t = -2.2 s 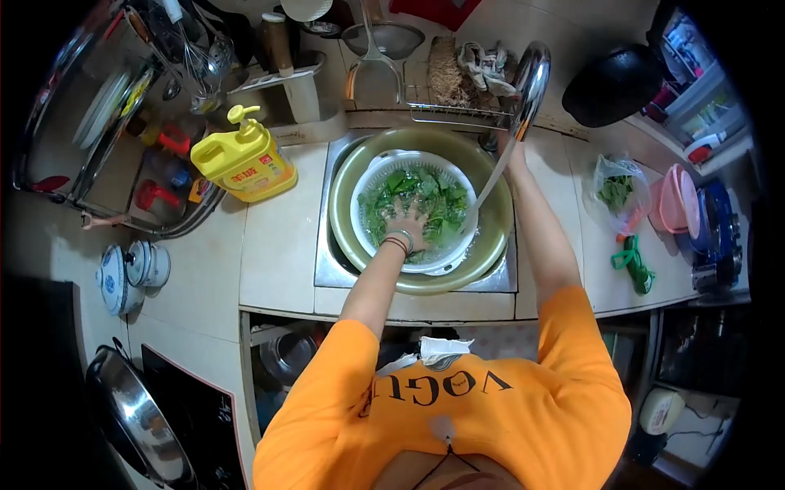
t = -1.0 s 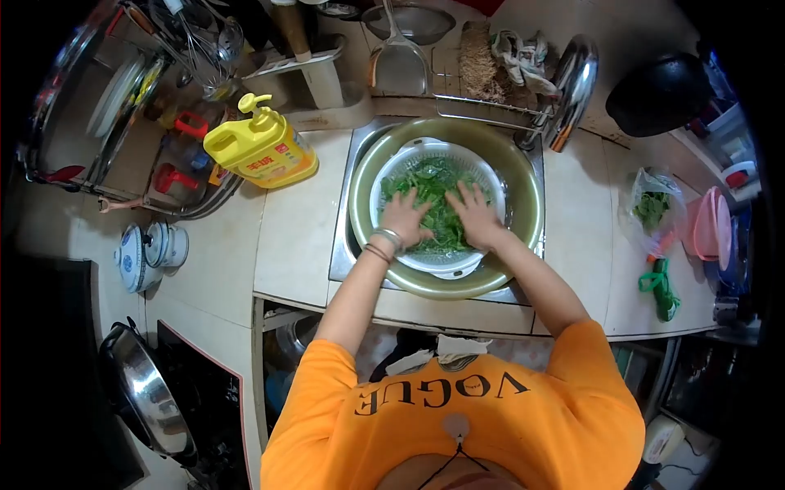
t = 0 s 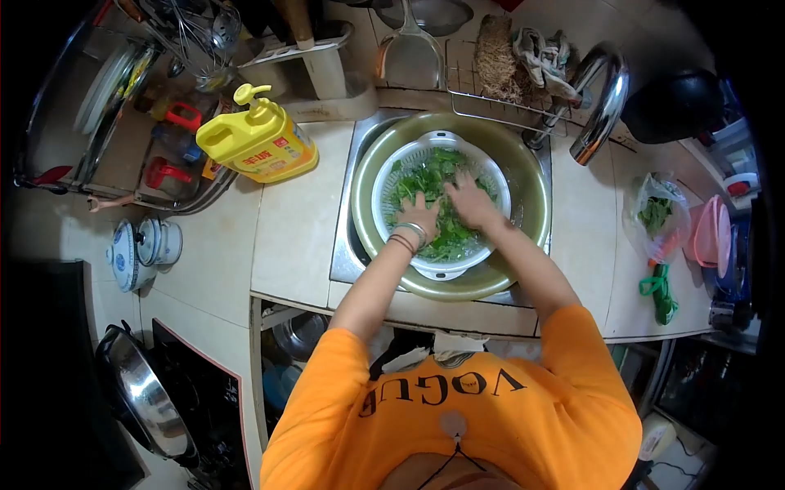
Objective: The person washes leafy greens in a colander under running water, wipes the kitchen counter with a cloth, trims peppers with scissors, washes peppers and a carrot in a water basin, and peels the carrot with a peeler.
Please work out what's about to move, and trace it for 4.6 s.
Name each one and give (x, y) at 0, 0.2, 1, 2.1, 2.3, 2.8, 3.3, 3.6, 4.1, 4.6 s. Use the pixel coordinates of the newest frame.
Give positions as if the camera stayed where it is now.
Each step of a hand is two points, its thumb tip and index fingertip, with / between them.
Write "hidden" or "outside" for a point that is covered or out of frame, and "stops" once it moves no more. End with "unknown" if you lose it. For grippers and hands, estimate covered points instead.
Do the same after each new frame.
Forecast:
left hand: (431, 224)/(436, 199) (427, 209)/(431, 193) (440, 233)/(438, 203) (425, 192)/(413, 159) (441, 251)/(437, 200) (424, 187)/(420, 171) (441, 244)/(437, 197) (441, 233)/(434, 193) (424, 205)/(427, 188) (447, 231)/(435, 189)
right hand: (463, 206)/(446, 178) (458, 203)/(449, 187) (454, 212)/(449, 191) (469, 195)/(472, 158) (455, 242)/(449, 189) (474, 183)/(472, 155) (447, 229)/(444, 188) (450, 214)/(444, 188) (450, 196)/(452, 181) (449, 225)/(449, 185)

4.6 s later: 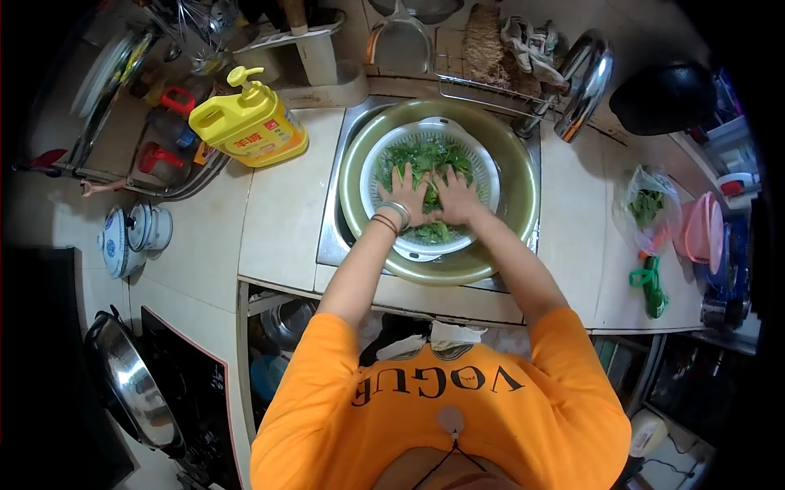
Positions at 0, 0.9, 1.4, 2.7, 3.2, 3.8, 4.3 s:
white plastic colander: (430, 189) (430, 189) (430, 189) (453, 188) (468, 196) (423, 203) (372, 200)
bunch of leafy greens: (428, 184) (430, 182) (428, 189) (449, 191) (465, 196) (425, 205) (374, 200)
left hand: (435, 216)/(424, 176) (434, 211)/(421, 173) (424, 215)/(422, 190) (329, 216)/(328, 207) (359, 228)/(353, 211) (363, 242)/(365, 220) (315, 239)/(317, 218)
right hand: (437, 211)/(437, 171) (442, 211)/(444, 166) (446, 213)/(446, 183) (502, 229)/(499, 221) (507, 254)/(507, 231) (468, 259)/(464, 253) (430, 255)/(421, 249)

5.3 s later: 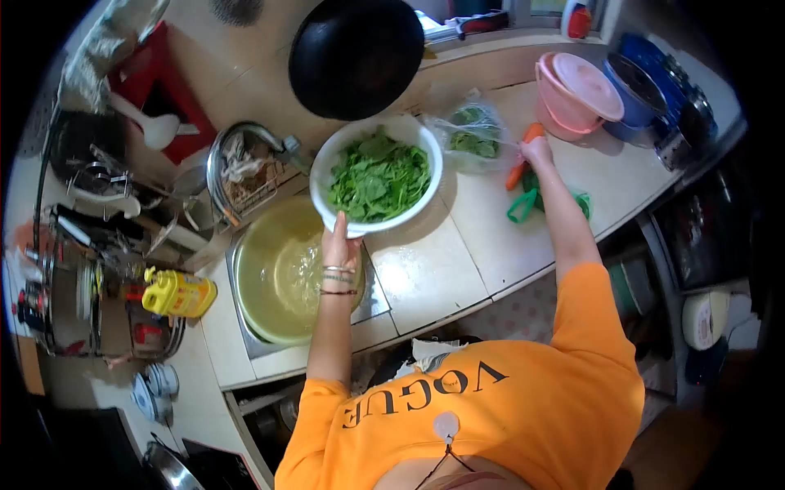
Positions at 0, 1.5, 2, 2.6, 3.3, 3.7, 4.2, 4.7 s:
orange carrot: (525, 154) (304, 274) stops
curled green pepper: hidden (547, 229) (401, 307) (368, 297) (380, 290) (390, 271) hidden hidden
long green pepper: hidden (497, 207) (443, 272) (380, 310) (396, 309) (424, 289) hidden hidden
green plastic bag: (537, 201) (516, 219) (413, 277) (374, 289) (388, 285) (403, 279) (380, 291) (366, 305)
left hand: (341, 216)/(343, 210) (340, 272)/(339, 259) (395, 281)/(385, 251) (344, 283)/(344, 282) (362, 299)/(364, 284) (243, 318)/(240, 307) (81, 354)/(85, 356) (76, 376)/(76, 377)
right hand: (522, 141)/(531, 144) (543, 209)/(550, 203) (422, 245)/(408, 252) (384, 263)/(384, 250) (411, 262)/(404, 244) (427, 250)/(424, 238) (364, 275)/(364, 271) (329, 295)/(327, 292)

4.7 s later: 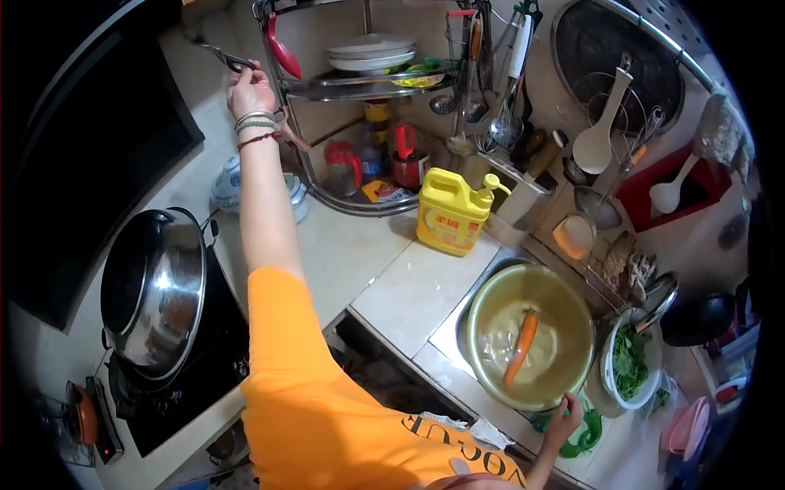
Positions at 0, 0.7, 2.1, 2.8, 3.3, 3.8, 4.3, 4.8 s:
curled green pepper: hidden (608, 435) (609, 445) (612, 442) (601, 443) (601, 448) (608, 446) (617, 451)
green plastic bag: (569, 429) (593, 435) (594, 441) (597, 440) (584, 443) stops
black-handled scissors: (231, 60) (566, 410) (580, 465) (598, 458) (600, 436) (600, 440) (607, 443) (598, 450)
left hand: (250, 66)/(247, 66) (563, 395)/(572, 377) (587, 436)/(589, 434) (585, 433)/(586, 430) (582, 433)/(580, 426) (582, 432)/(603, 429) (574, 442)/(591, 426) (601, 427)/(605, 421)
right hand: (567, 401)/(567, 397) (564, 426)/(563, 408) (586, 464)/(577, 469) (597, 452)/(596, 457) (592, 441)/(600, 440) (593, 441)/(597, 443) (601, 446)/(606, 449) (594, 446)/(598, 451)

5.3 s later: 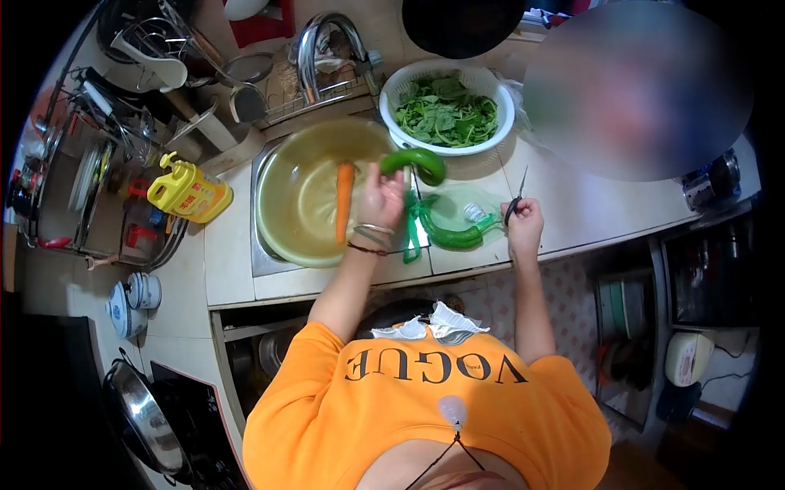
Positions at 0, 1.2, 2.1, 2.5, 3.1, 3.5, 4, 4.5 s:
curled green pepper: (416, 162) (340, 175) stops
long green pepper: (451, 235) (472, 231) (467, 218) (391, 153) (399, 184) (354, 199) (314, 213) (314, 213)
green plastic bag: (451, 220) (466, 227) (471, 216) (468, 205) (447, 214) (454, 216) (448, 215) (393, 218)
black-handled scissors: (516, 202) (525, 228) (525, 215) (526, 215) (467, 202) (518, 201) (529, 216) (504, 217)
left hand: (373, 164)/(386, 158) (476, 240)/(467, 226) (469, 228)/(469, 213) (355, 151)/(368, 140) (363, 176)/(373, 166) (340, 179)/(324, 160) (401, 193)/(393, 167) (363, 208)/(370, 204)
right hand: (504, 204)/(518, 207) (514, 225)/(525, 229) (515, 219)/(524, 221) (519, 224)/(526, 224) (464, 215)/(475, 207) (511, 213)/(523, 206) (524, 219)/(534, 217) (504, 225)/(509, 217)

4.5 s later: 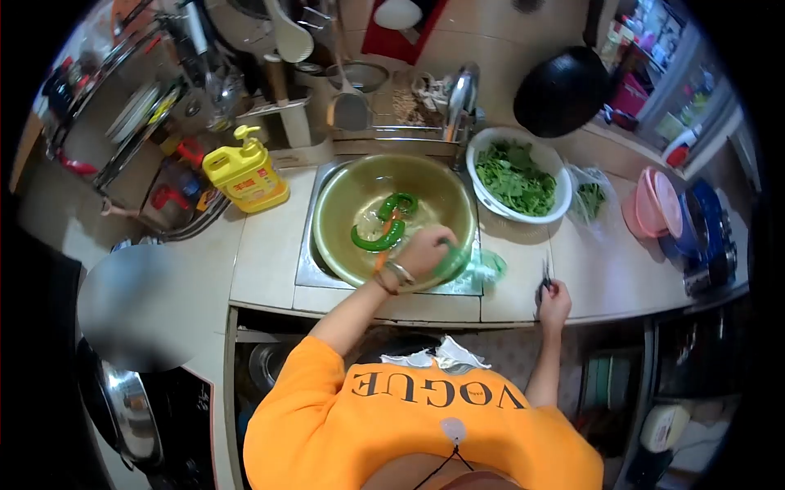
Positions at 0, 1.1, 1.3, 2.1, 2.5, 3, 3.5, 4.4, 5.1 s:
green plastic bag: (469, 263) (711, 236) (700, 215) (699, 210) (693, 207) (691, 204) (691, 206) (580, 391) (523, 422)
black-handled scissors: (546, 282) (533, 262) (533, 262) (533, 262) (533, 262) (533, 262) (533, 262) (533, 262) hidden
glass pot lid: (694, 223) (694, 223) (693, 214) (688, 206) (681, 208) (679, 204) (681, 205) hidden hidden
left hand: (446, 248)/(452, 246) (521, 258)/(521, 254) (564, 258)/(564, 254) (559, 275)/(556, 271) (616, 269)/(621, 256) (663, 223)/(674, 211) (660, 227)/(672, 214) (546, 371)/(544, 363) (524, 263)/(528, 257)
right hand: (545, 288)/(550, 282) (711, 235)/(709, 230) (704, 216)/(701, 211) (703, 207)/(700, 203) (695, 206)/(692, 202) (694, 203)/(692, 200) (695, 204)/(692, 201) (594, 394)/(593, 389) (533, 421)/(531, 419)

